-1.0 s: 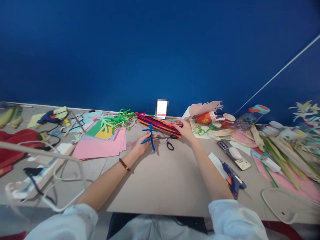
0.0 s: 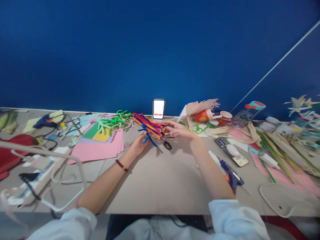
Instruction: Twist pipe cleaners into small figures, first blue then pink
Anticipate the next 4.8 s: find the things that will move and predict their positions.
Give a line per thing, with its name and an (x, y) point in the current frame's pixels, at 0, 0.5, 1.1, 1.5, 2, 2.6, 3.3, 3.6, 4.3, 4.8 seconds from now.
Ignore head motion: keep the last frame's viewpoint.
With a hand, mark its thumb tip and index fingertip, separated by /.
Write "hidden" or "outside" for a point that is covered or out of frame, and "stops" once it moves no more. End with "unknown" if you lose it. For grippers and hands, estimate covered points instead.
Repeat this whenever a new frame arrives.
long blue pipe cleaner: hidden hidden hidden hidden (161, 135) (272, 178) (192, 143) (191, 140) (181, 130) (186, 144)
left hand: (147, 132)/(147, 131) (147, 132)/(152, 131) (146, 130)/(152, 131) (147, 132)/(152, 132) (146, 132)/(150, 131) (147, 132)/(150, 132) (151, 134)/(154, 134) (151, 135)/(154, 136) (148, 136)/(157, 132) (150, 133)/(153, 139)
right hand: (169, 133)/(162, 123) (160, 135)/(155, 125) (158, 137)/(157, 136) (160, 134)/(158, 137) (173, 133)/(171, 135) (291, 113)/(279, 115) (157, 144)/(160, 129) (161, 136)/(160, 127) (162, 133)/(160, 130) (155, 145)/(153, 144)

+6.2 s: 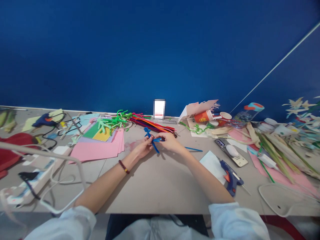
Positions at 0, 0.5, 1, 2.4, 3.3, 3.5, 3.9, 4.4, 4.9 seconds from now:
long blue pipe cleaner: (180, 146) (180, 147) (180, 148) (179, 139) (180, 139) (178, 139) (179, 140) stops

